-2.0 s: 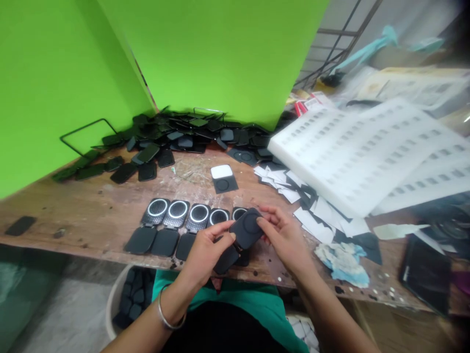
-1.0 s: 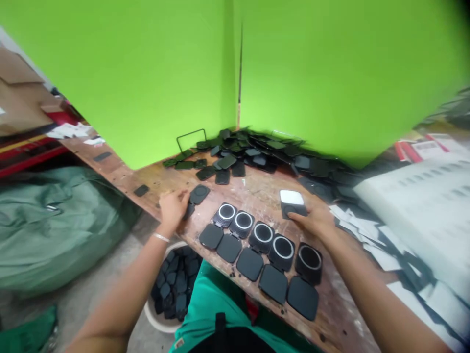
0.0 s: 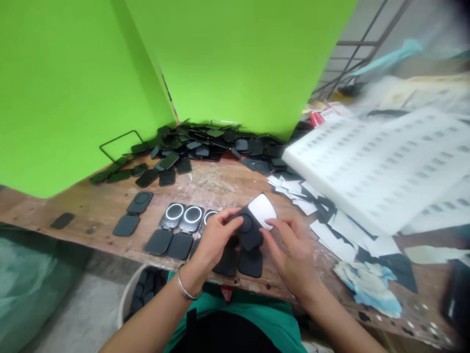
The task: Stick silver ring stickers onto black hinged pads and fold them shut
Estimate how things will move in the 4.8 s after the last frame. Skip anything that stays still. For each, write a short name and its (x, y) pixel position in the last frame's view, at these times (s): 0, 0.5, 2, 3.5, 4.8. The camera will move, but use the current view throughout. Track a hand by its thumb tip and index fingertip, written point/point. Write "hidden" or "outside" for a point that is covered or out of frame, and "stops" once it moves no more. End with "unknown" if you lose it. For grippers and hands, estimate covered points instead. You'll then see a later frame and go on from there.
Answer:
white sticker backing sheet: (256, 220) (274, 240) (342, 293) hidden hidden
black cover sticker with ring: (248, 228) (272, 244) (317, 219) (382, 266) (281, 245)
left hand: (248, 219)/(247, 213) (278, 229)/(277, 233) (256, 255)/(255, 239) (260, 251)/(254, 241) (266, 254)/(268, 243)
right hand: (266, 229)/(264, 224) (284, 232)/(273, 230) (334, 220)/(336, 226) (400, 277)/(401, 281) (294, 240)/(302, 249)

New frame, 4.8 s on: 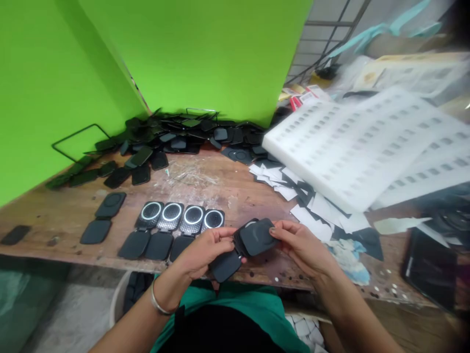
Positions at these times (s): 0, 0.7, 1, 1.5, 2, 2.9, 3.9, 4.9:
black hinged pad: (234, 255) (231, 258) (231, 258) (231, 260) (229, 261) (229, 257) (234, 265) (96, 219)
black cover sticker with ring: (258, 236) (244, 244) (243, 244) (243, 246) (242, 247) (242, 245) (248, 253) hidden
left hand: (243, 247)/(248, 234) (231, 255)/(245, 240) (230, 256)/(246, 240) (231, 258)/(246, 241) (232, 249)/(243, 240) (231, 248)/(238, 238) (240, 257)/(249, 248) (83, 210)/(83, 208)
right hand: (269, 229)/(278, 237) (252, 237)/(265, 243) (251, 236)/(265, 243) (251, 238)/(265, 244) (251, 240)/(265, 246) (251, 237)/(261, 247) (260, 243)/(274, 247) (247, 262)/(252, 272)

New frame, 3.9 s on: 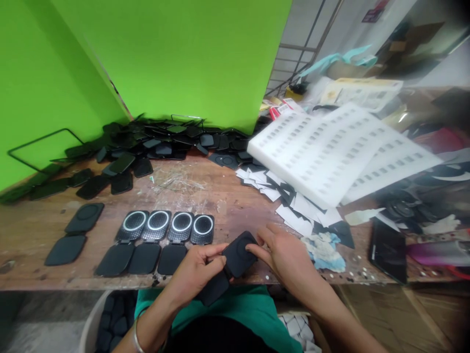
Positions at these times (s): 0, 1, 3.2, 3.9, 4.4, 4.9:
black hinged pad: (227, 269) (66, 235) (57, 236) stops
white sticker backing sheet: hidden hidden (223, 159) (241, 220) (246, 256) (251, 255)
black cover sticker with ring: hidden hidden hidden (241, 217) (246, 242) (254, 238)
left hand: (233, 258)/(240, 249) (50, 226)/(50, 223) (201, 261)/(207, 257) (234, 246)/(240, 239) (245, 247)/(244, 237) (253, 247)/(251, 237)
right hand: (250, 244)/(264, 246) (240, 263)/(244, 273) (228, 156)/(229, 159) (255, 239)/(245, 234) (261, 235)/(249, 234) (266, 232)/(262, 237)

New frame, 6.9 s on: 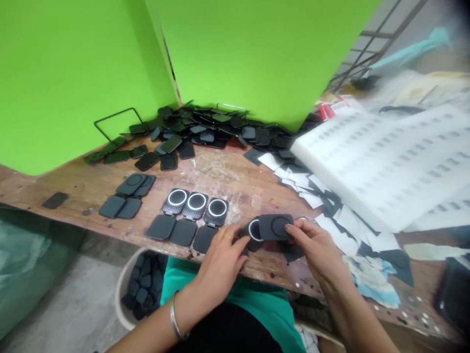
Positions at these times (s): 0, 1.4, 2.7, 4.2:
black hinged pad: (248, 238) (256, 257) stops
black cover sticker with ring: (275, 227) (271, 247) stops
left hand: (240, 253)/(250, 237) (256, 254)/(263, 246) stops
right hand: (284, 224)/(287, 232) (278, 239)/(287, 247) stops

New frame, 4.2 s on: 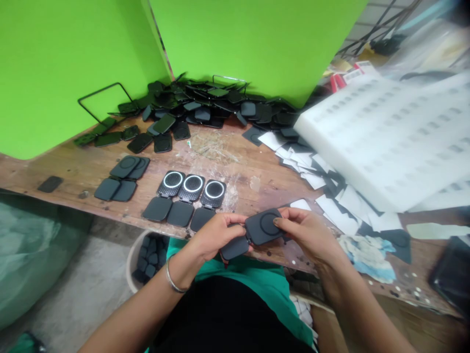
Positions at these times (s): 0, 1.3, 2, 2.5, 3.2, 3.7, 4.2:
black hinged pad: (249, 236) (247, 234) (241, 232) (151, 187) (109, 174) stops
white sticker backing sheet: (297, 209) (297, 209) (297, 209) (297, 209) (293, 215) (294, 214) (307, 239)
black cover sticker with ring: (264, 227) (260, 224) (255, 220) hidden hidden hidden hidden
black cover sticker with ring: hidden hidden hidden (274, 223) (285, 219) (286, 216) (300, 234)
left hand: (250, 233)/(259, 225) (252, 227)/(254, 220) (245, 223)/(249, 216) (148, 182)/(148, 172) (208, 191)/(205, 187) (284, 215)/(278, 204) (318, 244)/(297, 231)
right hand: (271, 219)/(283, 227) (270, 218)/(277, 228) (257, 211)/(266, 213) (271, 211)/(270, 219) (293, 230)/(305, 213) (285, 235)/(301, 211) (308, 248)/(303, 248)

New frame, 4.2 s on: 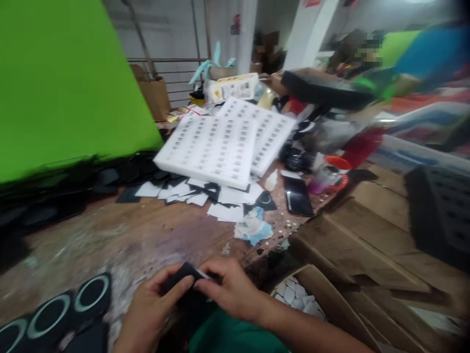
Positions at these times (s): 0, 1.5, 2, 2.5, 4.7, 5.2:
white sticker backing sheet: (189, 277) (138, 291) (246, 302) hidden hidden hidden
black cover sticker with ring: (181, 279) (162, 334) (246, 254) hidden hidden hidden
left hand: (193, 277)/(189, 272) (112, 304)/(128, 302) (166, 340)/(175, 308) outside/(135, 336) outside outside
right hand: (194, 285)/(193, 288) (191, 321)/(168, 338) (269, 304)/(252, 284) unknown

